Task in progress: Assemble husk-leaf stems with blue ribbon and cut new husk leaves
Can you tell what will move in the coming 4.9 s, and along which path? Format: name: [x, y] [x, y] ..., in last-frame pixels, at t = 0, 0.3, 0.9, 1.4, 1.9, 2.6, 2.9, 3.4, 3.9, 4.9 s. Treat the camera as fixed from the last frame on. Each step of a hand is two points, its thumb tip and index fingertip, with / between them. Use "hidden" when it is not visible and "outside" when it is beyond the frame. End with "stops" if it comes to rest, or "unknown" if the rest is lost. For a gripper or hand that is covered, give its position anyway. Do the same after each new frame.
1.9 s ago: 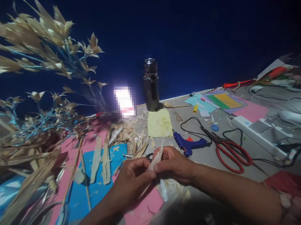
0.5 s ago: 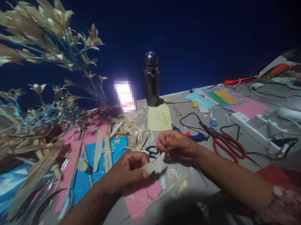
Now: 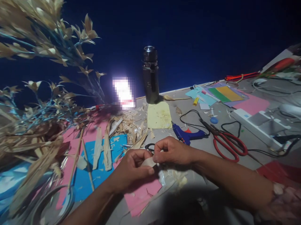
pale corn husk piece: [149, 162] [146, 129] [153, 150] [155, 146] [149, 147] [125, 144] [133, 149] [117, 135] [124, 140] [131, 147]
small black scissors: [148, 148] [148, 148] [148, 148] [148, 148] [148, 148] [148, 148] [145, 148] [155, 148] [135, 140] [135, 141]
left hand: [158, 172]/[148, 170] [125, 143]/[134, 137] [162, 165]/[165, 171] [161, 150]/[156, 157] [149, 154]/[145, 163] [128, 144]/[122, 146] [134, 152]/[133, 156] [117, 136]/[116, 142] [126, 141]/[127, 145] [133, 146]/[130, 153]
right hand: [151, 162]/[159, 161] [160, 133]/[163, 138] [152, 147]/[154, 147] [153, 138]/[159, 142] [163, 116]/[162, 129] [169, 163]/[171, 164] [151, 156]/[153, 149] [166, 161]/[163, 159] [148, 155]/[147, 167] [143, 156]/[152, 171]

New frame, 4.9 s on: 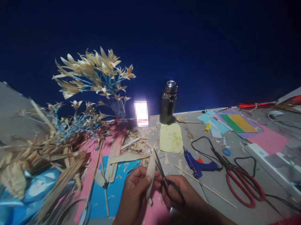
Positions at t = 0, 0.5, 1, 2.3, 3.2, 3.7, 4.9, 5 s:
pale corn husk piece: [150, 174] [150, 170] [150, 178] [143, 164] [164, 176] [156, 163] [157, 170] [157, 170]
small black scissors: [165, 181] [162, 186] [165, 196] [177, 186] [178, 162] [170, 187] stops
left hand: [153, 175]/[149, 180] [152, 175]/[150, 180] [153, 181]/[148, 186] [145, 162]/[143, 169] [166, 175]/[160, 184] [157, 164]/[151, 165] [161, 170]/[155, 173] [160, 170]/[154, 174]
right hand: [165, 190]/[168, 203] [161, 202]/[161, 205] [166, 218]/[171, 211] [173, 200]/[174, 193] [161, 177]/[166, 165] [162, 203]/[166, 207] [166, 207]/[171, 210] [165, 205]/[170, 209]

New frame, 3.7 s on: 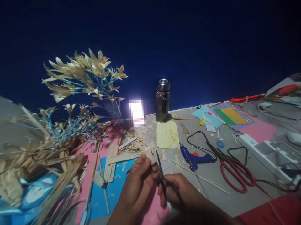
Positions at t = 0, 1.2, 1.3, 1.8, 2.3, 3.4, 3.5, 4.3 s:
pale corn husk piece: [151, 159] [153, 165] [153, 166] [154, 168] [163, 178] [149, 163] stops
small black scissors: [163, 178] [163, 180] [163, 180] [165, 179] [174, 161] [167, 187] [167, 187] [168, 189]
left hand: [153, 159]/[148, 161] [157, 165]/[151, 169] [156, 165]/[151, 169] [156, 166]/[151, 169] [165, 177]/[159, 180] [152, 166]/[146, 170] stops
right hand: [159, 196]/[163, 200] [163, 199]/[168, 202] [162, 198]/[168, 201] [161, 192]/[168, 197] [163, 179]/[166, 170] [166, 208]/[175, 204] [168, 208]/[176, 204] [170, 211]/[177, 208]

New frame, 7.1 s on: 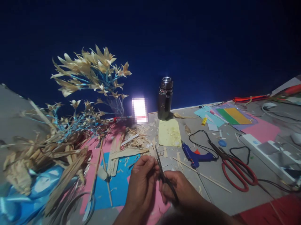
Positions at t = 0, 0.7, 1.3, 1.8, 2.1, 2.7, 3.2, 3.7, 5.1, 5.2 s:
pale corn husk piece: [154, 157] [153, 156] [161, 166] [161, 170] [161, 168] [164, 171] [154, 158] [153, 155] [156, 176] [156, 175]
small black scissors: [162, 176] [161, 176] [172, 155] [170, 159] [169, 158] [173, 153] [160, 170] [158, 169] [173, 188] [173, 188]
left hand: [157, 157]/[153, 162] [154, 158]/[151, 162] [161, 165]/[157, 163] [163, 169]/[160, 173] [162, 168]/[158, 171] [165, 171]/[160, 174] [155, 155]/[151, 161] [155, 157]/[151, 162] [155, 178]/[158, 174] [155, 176]/[156, 172]
right hand: [155, 190]/[164, 195] [153, 191]/[164, 196] [158, 170]/[163, 161] [161, 179]/[165, 170] [158, 174]/[163, 165] [164, 170]/[168, 163] [152, 181]/[159, 189] [150, 183]/[159, 189] [181, 205]/[189, 204] [180, 204]/[189, 203]

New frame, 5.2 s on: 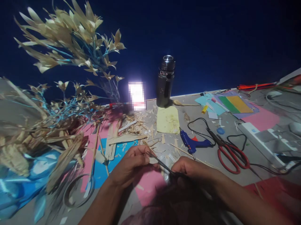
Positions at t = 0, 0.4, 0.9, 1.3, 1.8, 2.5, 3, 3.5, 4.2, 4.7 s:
pale corn husk piece: [152, 161] [152, 159] [158, 158] [159, 161] [160, 160] [156, 156] [153, 151] stops
small black scissors: [169, 171] [170, 167] [174, 146] [175, 148] [176, 151] [169, 152] [163, 163] [164, 165] [163, 164] [171, 146]
left hand: [152, 161]/[153, 158] [150, 158]/[148, 159] [152, 151]/[155, 157] [165, 162]/[160, 164] [163, 160]/[160, 162] [157, 156]/[155, 159] [155, 153]/[151, 156] [156, 153]/[152, 156] [157, 155]/[152, 158] [156, 152]/[152, 158]
right hand: [176, 185]/[184, 184] [171, 181]/[179, 179] [158, 160]/[164, 154] [158, 167]/[165, 157] [157, 166]/[166, 159] [157, 165]/[162, 160] [162, 178]/[172, 180] [162, 179]/[173, 179] [160, 177]/[171, 179] [163, 157]/[167, 160]

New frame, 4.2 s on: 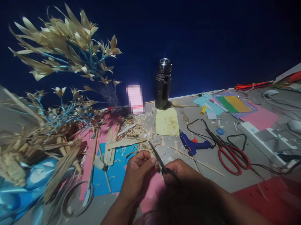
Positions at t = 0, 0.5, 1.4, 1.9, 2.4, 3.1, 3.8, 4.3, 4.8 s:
pale corn husk piece: [153, 157] [152, 156] [162, 151] [167, 148] [142, 116] [152, 131] [165, 154] [164, 151] [167, 154]
small black scissors: [163, 168] [170, 149] [177, 132] [177, 133] [187, 122] [181, 125] [176, 136] [173, 134] [174, 140]
right hand: [160, 182]/[171, 184] [163, 161]/[167, 164] [166, 145]/[170, 142] [167, 148]/[168, 143] [175, 128]/[176, 129] [169, 132]/[173, 133] [164, 148]/[169, 145] [165, 148]/[168, 144] [166, 159]/[166, 148]

